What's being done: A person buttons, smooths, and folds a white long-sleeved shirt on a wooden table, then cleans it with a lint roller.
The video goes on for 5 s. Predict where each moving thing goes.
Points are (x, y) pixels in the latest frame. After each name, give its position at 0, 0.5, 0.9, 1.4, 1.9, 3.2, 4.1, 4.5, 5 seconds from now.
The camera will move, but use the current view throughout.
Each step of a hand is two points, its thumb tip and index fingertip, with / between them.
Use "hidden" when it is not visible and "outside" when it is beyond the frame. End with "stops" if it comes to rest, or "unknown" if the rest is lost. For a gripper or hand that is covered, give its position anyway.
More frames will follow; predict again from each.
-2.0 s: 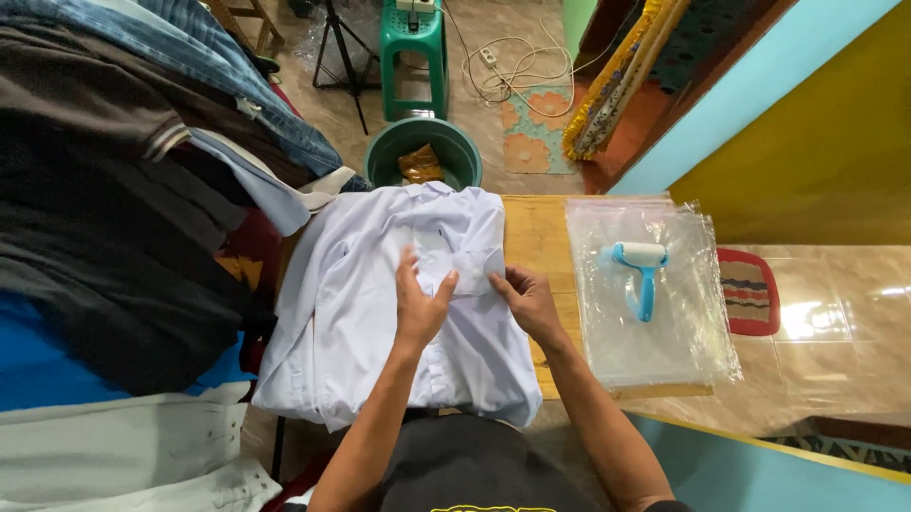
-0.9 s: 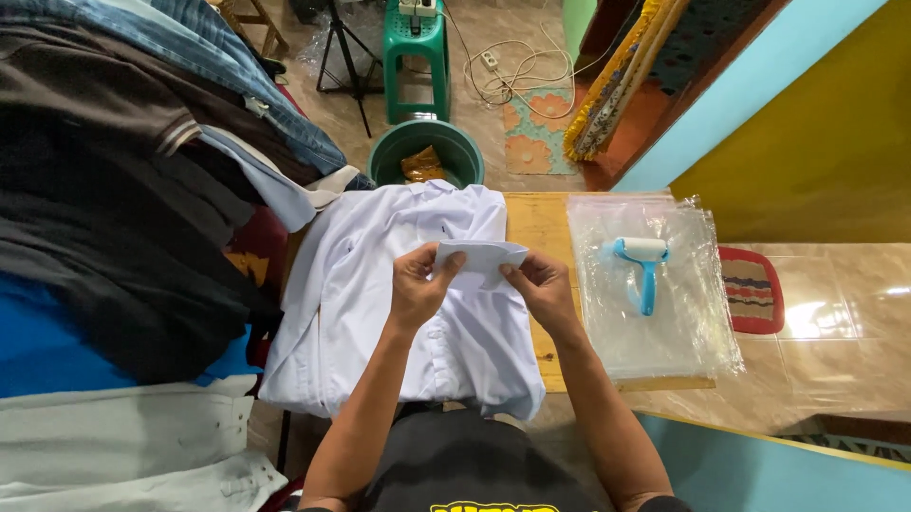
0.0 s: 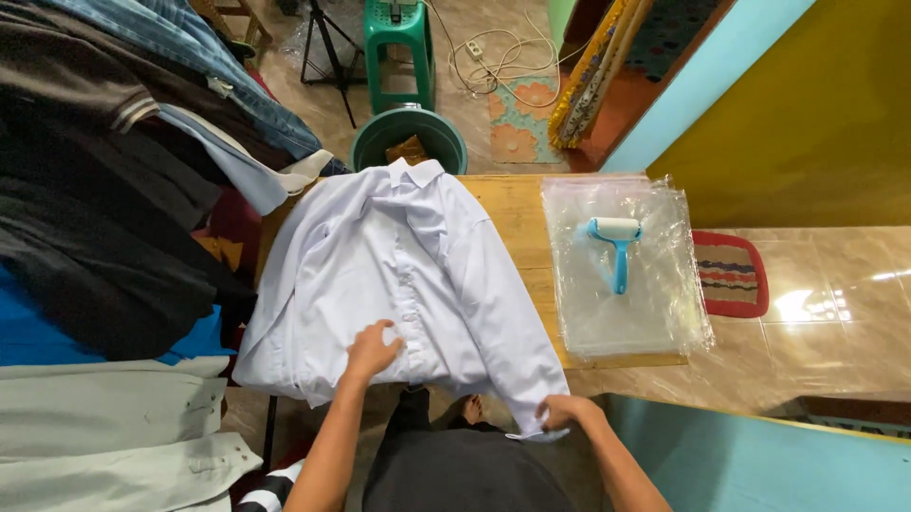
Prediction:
white long-sleeved shirt: (399, 284) (392, 284) (397, 284) (372, 291) (361, 306) (361, 360) outside (618, 476) (637, 496)
left hand: (401, 338)/(392, 324) (373, 350)/(351, 322) (368, 338)/(365, 338) (439, 257)/(436, 243) (448, 262)/(446, 250) (284, 333)/(287, 315) (372, 502)/(335, 492) (384, 463)/(367, 404) (498, 403)/(515, 386)
right hand: (546, 429)/(537, 421) (472, 285)/(491, 262) (460, 300)/(458, 275) (448, 342)/(445, 337) (451, 344)/(444, 344) (420, 348)/(435, 332) (693, 497)/(682, 463) (773, 478)/(778, 466) outside/(802, 501)

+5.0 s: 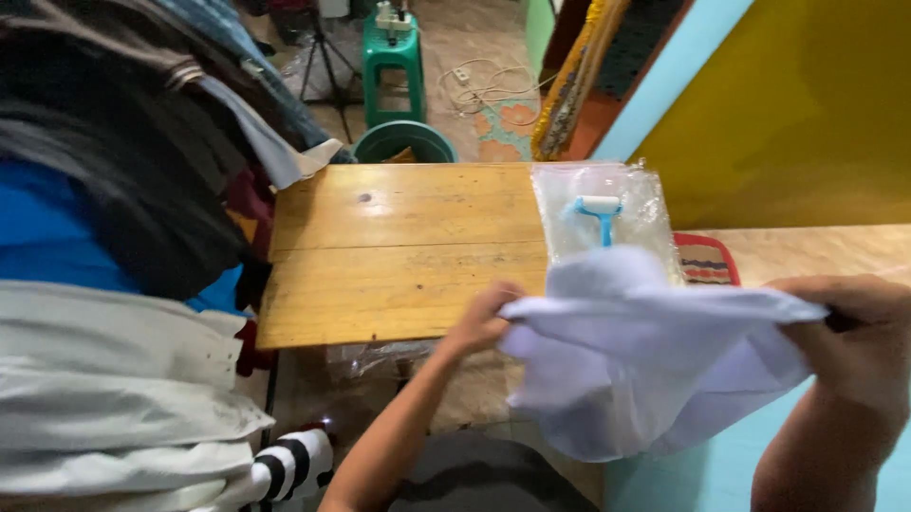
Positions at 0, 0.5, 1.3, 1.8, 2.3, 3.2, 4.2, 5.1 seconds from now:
white long-sleeved shirt: (641, 353) (546, 315) (427, 207) (410, 242) (411, 245) (424, 251) (411, 245) (380, 245)
left hand: (511, 319)/(526, 303) (377, 268)/(346, 287) (277, 125)/(270, 118) (367, 242)/(342, 221) (307, 256)/(285, 238) (422, 235)/(410, 219) (436, 239)/(424, 215) (354, 203)/(358, 201)
right hand: (768, 311)/(767, 291) (708, 307)/(712, 308) (542, 111)/(538, 100) (439, 231)/(459, 212) (474, 241)/(492, 224) (511, 250)/(514, 236) (537, 216)/(546, 218) (472, 321)/(484, 302)

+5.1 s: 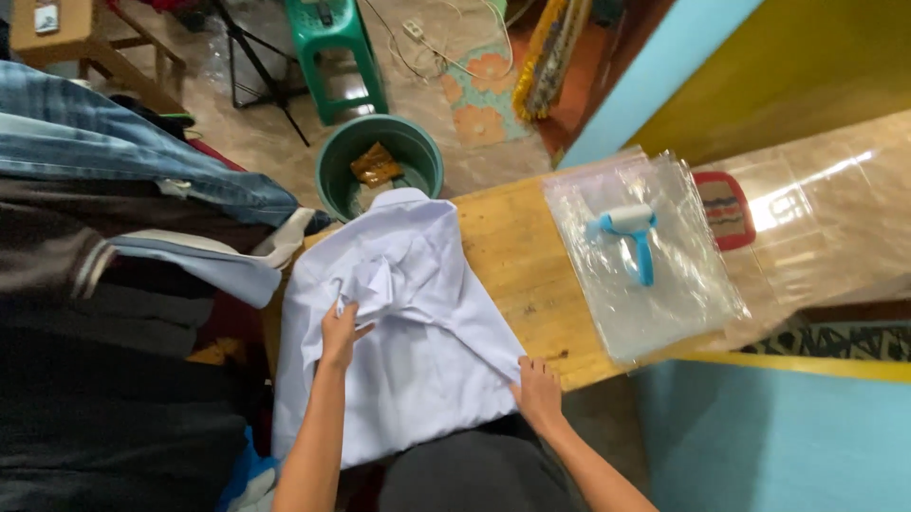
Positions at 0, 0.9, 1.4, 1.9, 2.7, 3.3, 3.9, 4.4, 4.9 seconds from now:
white long-sleeved shirt: (396, 334) (400, 350) (382, 344) (404, 337) (418, 331) (413, 328) (435, 322) (428, 320) (419, 320)
left hand: (355, 305)/(358, 293) (302, 327)/(283, 322) (427, 338)/(423, 322) (429, 226)/(429, 225) (369, 330)/(328, 308) (293, 346)/(292, 335) (439, 306)/(423, 280) (272, 406)/(239, 421) (384, 304)/(364, 287)
right hand: (513, 384)/(522, 363) (478, 435)/(474, 419) (474, 421)/(502, 430) (522, 426)/(535, 442) (525, 288)/(525, 280) (466, 214)/(468, 211) (463, 204)/(462, 210) (471, 199)/(470, 206) (467, 195)/(471, 193)

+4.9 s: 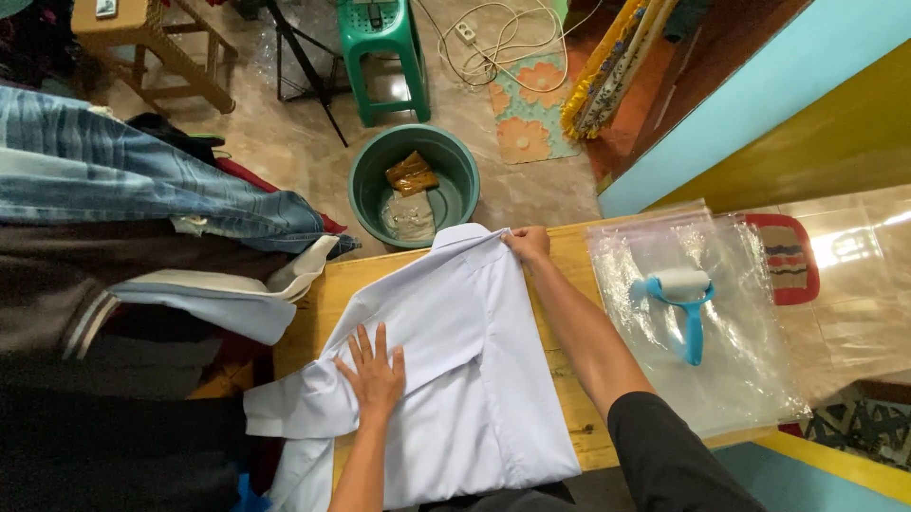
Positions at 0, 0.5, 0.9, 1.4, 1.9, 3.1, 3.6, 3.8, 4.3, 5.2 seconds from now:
white long-sleeved shirt: (434, 370) (422, 362) (423, 365) (423, 367) (429, 375) (440, 405) (448, 402) (442, 394) (437, 388) (460, 392)
left hand: (399, 350)/(381, 328) (406, 339)/(383, 315) (418, 333)/(403, 300) (471, 425)/(466, 430) (523, 507)/(496, 498) outside/(533, 498) outside/(541, 501) outside/(523, 503) outside outside
right hand: (502, 237)/(507, 235) (507, 286)/(517, 269) (474, 417)/(482, 384) (524, 448)/(537, 425) (537, 466)/(548, 451) (550, 497)/(545, 474) outside outside/(567, 486) (552, 483)/(556, 489) outside

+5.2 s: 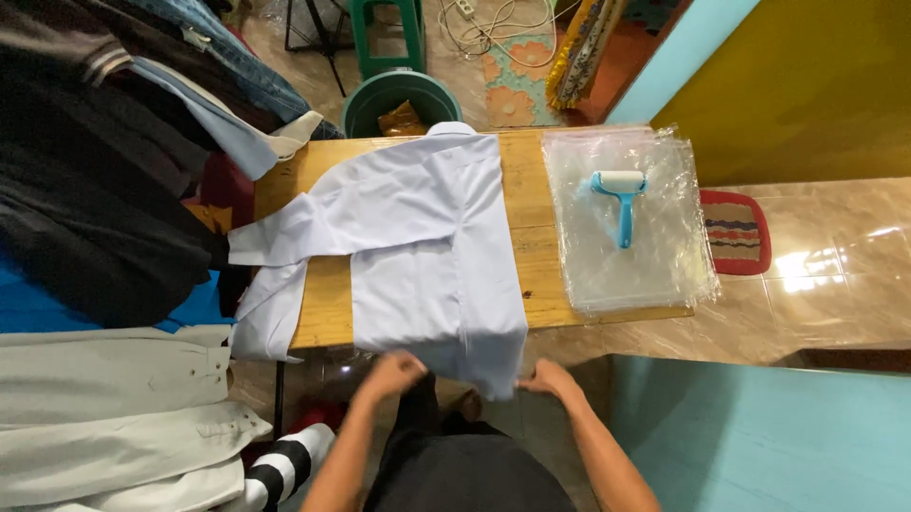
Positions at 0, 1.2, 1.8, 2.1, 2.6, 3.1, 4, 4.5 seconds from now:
white long-sleeved shirt: (420, 253) (410, 236) (415, 229) (415, 216) (432, 223) (439, 226) (431, 241) (430, 239)
left hand: (423, 367)/(424, 368) (245, 262)/(237, 282) (268, 286)/(269, 285) (344, 259)/(322, 231) (492, 334)/(507, 338) (471, 356)/(485, 363) (442, 268)/(429, 268) (445, 255)/(439, 263)
right hand: (515, 387)/(536, 391) (452, 157)/(462, 140) (452, 148)/(466, 130) (467, 166)/(466, 167) (516, 268)/(491, 284) (515, 297)/(527, 306) (497, 276)/(502, 285) (502, 265)/(505, 271)

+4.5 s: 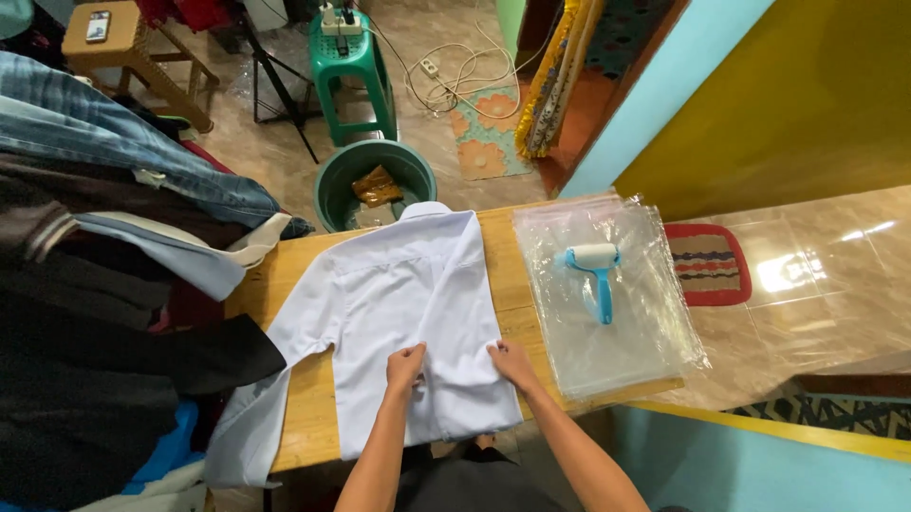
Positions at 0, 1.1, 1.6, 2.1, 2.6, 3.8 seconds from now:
white long-sleeved shirt: (410, 327) (403, 318) (407, 318) (414, 309) (417, 310) (421, 313)
left hand: (427, 346)/(421, 351) (424, 322)/(420, 327) (428, 323)/(418, 324) (479, 286)/(475, 258) (484, 268)/(479, 242) (308, 282)/(307, 290)
right hand: (485, 348)/(489, 351) (456, 214)/(466, 226) (463, 214)/(471, 216) (466, 386)/(482, 355) (474, 363)/(489, 334) (344, 414)/(369, 409)

